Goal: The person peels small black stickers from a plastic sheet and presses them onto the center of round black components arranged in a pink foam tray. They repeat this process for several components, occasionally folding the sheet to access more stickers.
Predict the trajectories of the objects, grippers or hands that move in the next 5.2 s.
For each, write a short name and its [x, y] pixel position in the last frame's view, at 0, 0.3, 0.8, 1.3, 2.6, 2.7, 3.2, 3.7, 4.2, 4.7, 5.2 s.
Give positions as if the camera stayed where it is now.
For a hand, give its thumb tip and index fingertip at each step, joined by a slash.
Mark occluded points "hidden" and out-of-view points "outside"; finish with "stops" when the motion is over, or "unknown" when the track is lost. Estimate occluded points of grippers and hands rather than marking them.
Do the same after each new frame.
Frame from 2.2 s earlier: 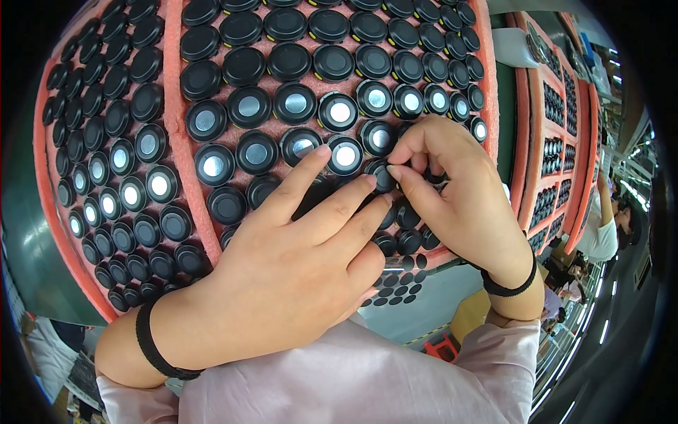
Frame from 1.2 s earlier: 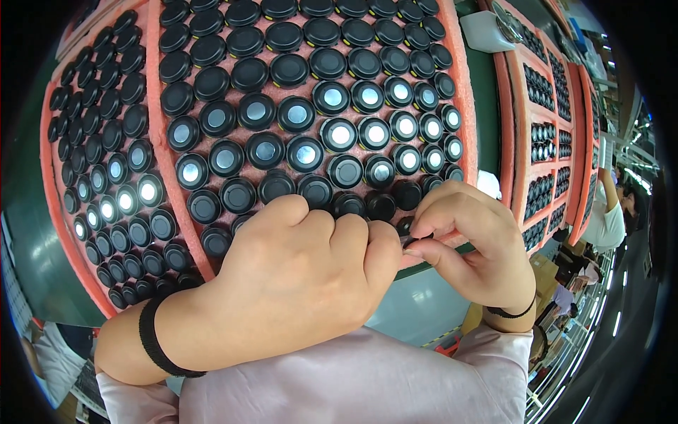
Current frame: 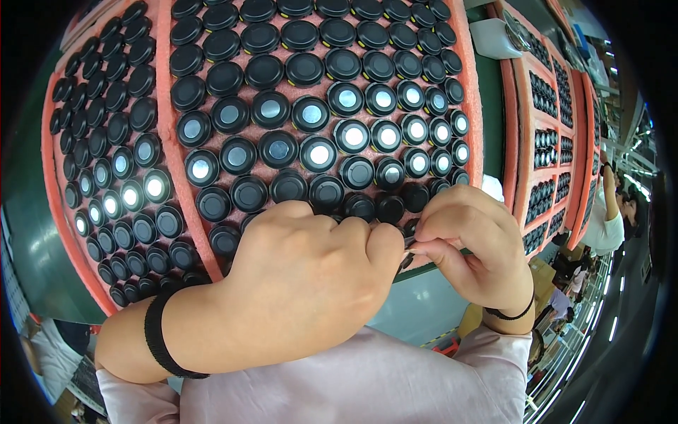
clear plastic sheet of black stickers: [407, 255] [402, 261] [411, 287] [404, 278] [414, 259] [415, 259] [427, 258] [421, 264] [416, 270] [409, 260] [410, 258]
small round black sticker: hidden [410, 240] [401, 205] [392, 173] stops
small round black sticker: hidden hidden hidden hidden hidden hidden hidden [442, 230] [431, 193] [419, 161] [417, 161]
left hand: [372, 258]/[361, 255] [375, 257]/[359, 255] [377, 279]/[370, 263] [369, 270]/[362, 252] [362, 271]/[358, 243] [364, 273]/[360, 245] [381, 268]/[371, 253] [391, 251]/[373, 248] [392, 257]/[386, 237] [388, 251]/[377, 232] [386, 248]/[378, 230]
right hand: [413, 247]/[425, 237] [418, 247]/[424, 243] [413, 188]/[425, 177] [403, 178]/[410, 171] [435, 263]/[442, 239] [433, 262]/[443, 239] [427, 258]/[445, 248] [436, 249]/[456, 240] [432, 176]/[440, 166] [426, 170]/[432, 163] [426, 168]/[432, 162]

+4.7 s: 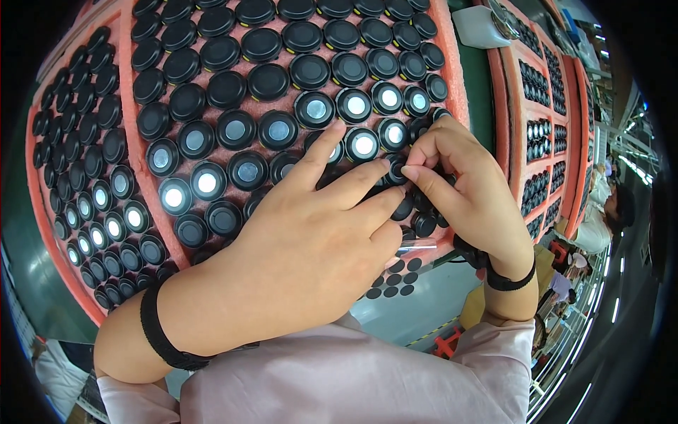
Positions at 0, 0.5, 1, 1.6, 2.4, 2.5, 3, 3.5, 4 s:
clear plastic sheet of black stickers: [395, 269] [396, 267] [394, 266] [382, 306] [323, 346] [323, 346] [320, 357] [313, 357] [324, 375]
left hand: [373, 261]/[360, 242] [372, 258]/[361, 241] [371, 258]/[363, 240] [334, 328]/[338, 292] [311, 355]/[305, 330] [315, 360]/[309, 330] [317, 365]/[315, 340] [315, 363]/[322, 354] [289, 411]/[302, 382]
right hand: [409, 174]/[416, 166] [410, 171]/[416, 165] [433, 166]/[439, 158] [404, 318]/[413, 276] [347, 356]/[361, 318] [346, 355]/[358, 321] [332, 366]/[342, 338] [332, 350]/[336, 343] [347, 373]/[358, 359]

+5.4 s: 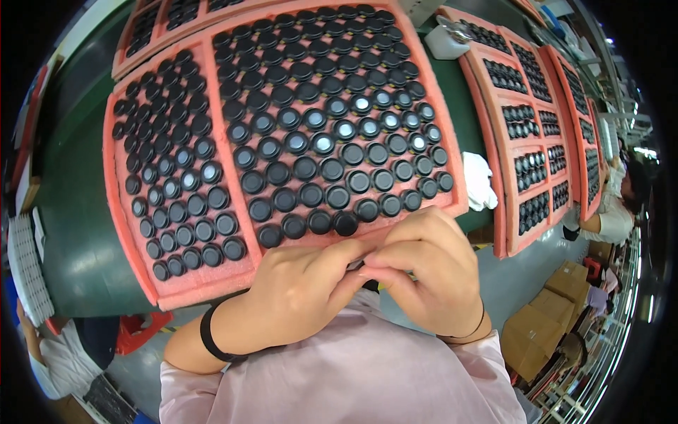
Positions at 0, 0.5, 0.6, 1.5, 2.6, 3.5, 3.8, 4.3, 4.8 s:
clear plastic sheet of black stickers: [358, 265] [323, 265] [321, 266] [382, 265] [427, 236] [428, 235] [431, 235] [429, 197] [418, 203]
left hand: [365, 278]/[366, 246] [330, 268]/[331, 245] [330, 267]/[329, 245] [355, 271]/[352, 238] [388, 240]/[389, 213] [390, 239]/[389, 213] [391, 240]/[391, 213] [402, 220]/[400, 189] [401, 213]/[403, 186]
right hand: [360, 275]/[371, 257] [341, 277]/[357, 259] [339, 277]/[355, 260] [401, 259]/[420, 243] [423, 155]/[427, 150] [423, 157]/[429, 151] [429, 155]/[437, 147] [428, 209]/[432, 183] [420, 204]/[423, 180]

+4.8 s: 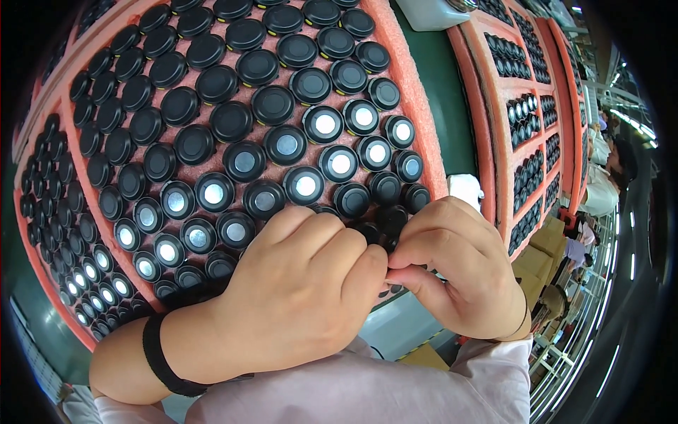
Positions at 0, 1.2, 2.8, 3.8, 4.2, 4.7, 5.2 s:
clear plastic sheet of black stickers: [390, 284] [432, 303] [419, 287] [330, 420] [178, 407] [132, 376] [126, 371]
left hand: [367, 289]/[369, 259] [392, 306]/[391, 275] [384, 283]/[378, 255] [292, 414]/[274, 413] [170, 409]/[148, 402] [142, 375]/[123, 365] [130, 366]/[118, 359]
right hand: [393, 281]/[398, 258] [429, 171]/[437, 165] [412, 162]/[418, 147] outside/[330, 396] [203, 403]/[172, 395] [137, 377]/[113, 372] [134, 370]/[113, 366]

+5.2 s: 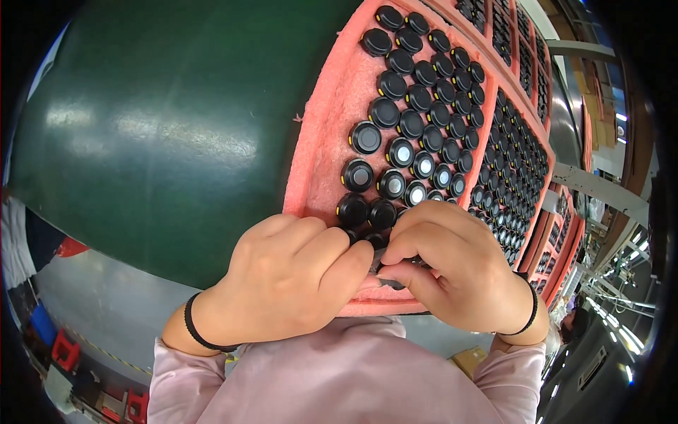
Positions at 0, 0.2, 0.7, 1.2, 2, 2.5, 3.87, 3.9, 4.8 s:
clear plastic sheet of black stickers: [386, 271] [386, 273] [384, 273] [394, 280] [391, 270] [391, 270] [413, 267] [413, 267] [422, 286]
left hand: [353, 268]/[355, 252] [359, 271]/[358, 251] [371, 279]/[355, 249] [370, 300]/[336, 263] [376, 293]/[317, 266] [374, 292]/[319, 264] [395, 277]/[393, 242] [395, 277]/[393, 242] [391, 288]/[376, 261]
right hand: [389, 275]/[394, 258] [389, 273]/[395, 257] [390, 273]/[394, 258] [387, 192]/[393, 181] [377, 178]/[382, 173] [380, 173]/[386, 165] [417, 263]/[428, 248] [416, 264]/[428, 249] [417, 220]/[426, 210]

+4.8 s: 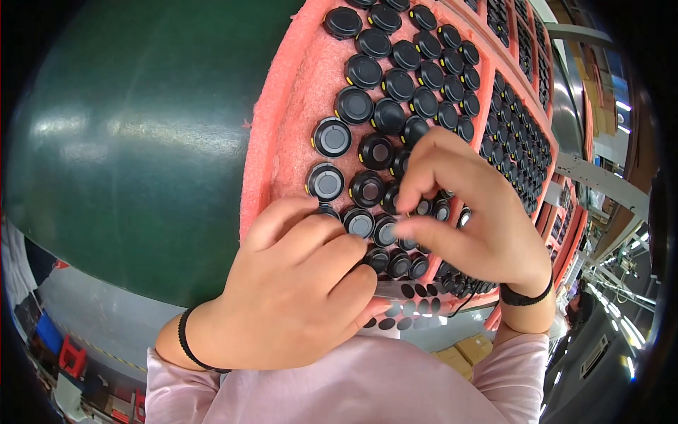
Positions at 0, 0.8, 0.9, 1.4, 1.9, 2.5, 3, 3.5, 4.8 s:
clear plastic sheet of black stickers: [405, 303] [397, 289] [397, 289] [397, 288] [396, 286] [399, 288] [437, 303] [419, 276] [415, 290]
left hand: [370, 304]/[352, 275] [362, 294]/[337, 275] [362, 293]/[338, 276] unknown
right hand: [397, 229]/[408, 219] [386, 190]/[391, 183] [386, 190]/[391, 183] [387, 190]/[393, 183] [404, 189]/[396, 173] [403, 225]/[383, 190] [424, 320]/[428, 274] [423, 274]/[435, 252] [411, 202]/[417, 195]

